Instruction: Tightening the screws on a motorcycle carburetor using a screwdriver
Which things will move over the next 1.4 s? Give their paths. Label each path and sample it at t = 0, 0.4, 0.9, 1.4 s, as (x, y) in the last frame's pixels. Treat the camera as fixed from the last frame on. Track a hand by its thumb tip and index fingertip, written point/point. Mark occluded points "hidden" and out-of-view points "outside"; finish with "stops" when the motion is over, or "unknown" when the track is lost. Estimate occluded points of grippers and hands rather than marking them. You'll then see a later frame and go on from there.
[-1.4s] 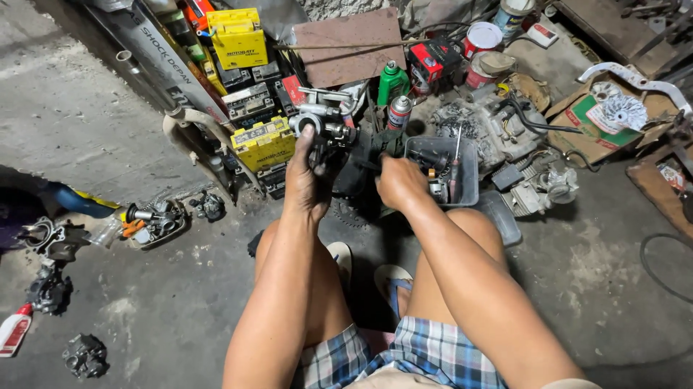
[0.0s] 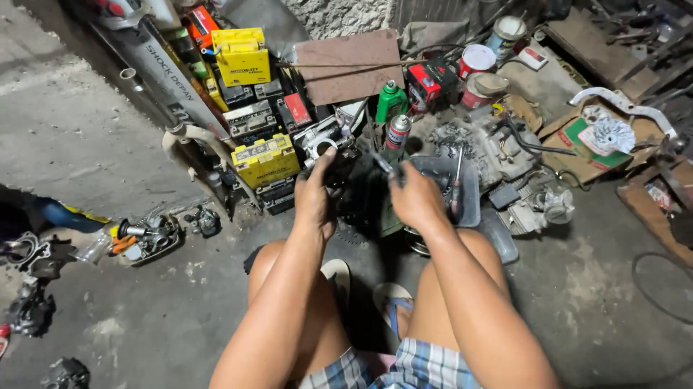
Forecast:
silver motorcycle carburetor: (324, 152) (327, 150) (336, 154) (337, 155)
screwdriver with green and black handle: (386, 166) (401, 155) (390, 165) (394, 163)
left hand: (337, 144)/(327, 159) (336, 145)/(330, 157) (356, 151)/(334, 157) (359, 154)/(326, 156)
right hand: (391, 179)/(399, 170) (407, 166)/(406, 167) (397, 175)/(396, 171) (403, 177)/(402, 171)

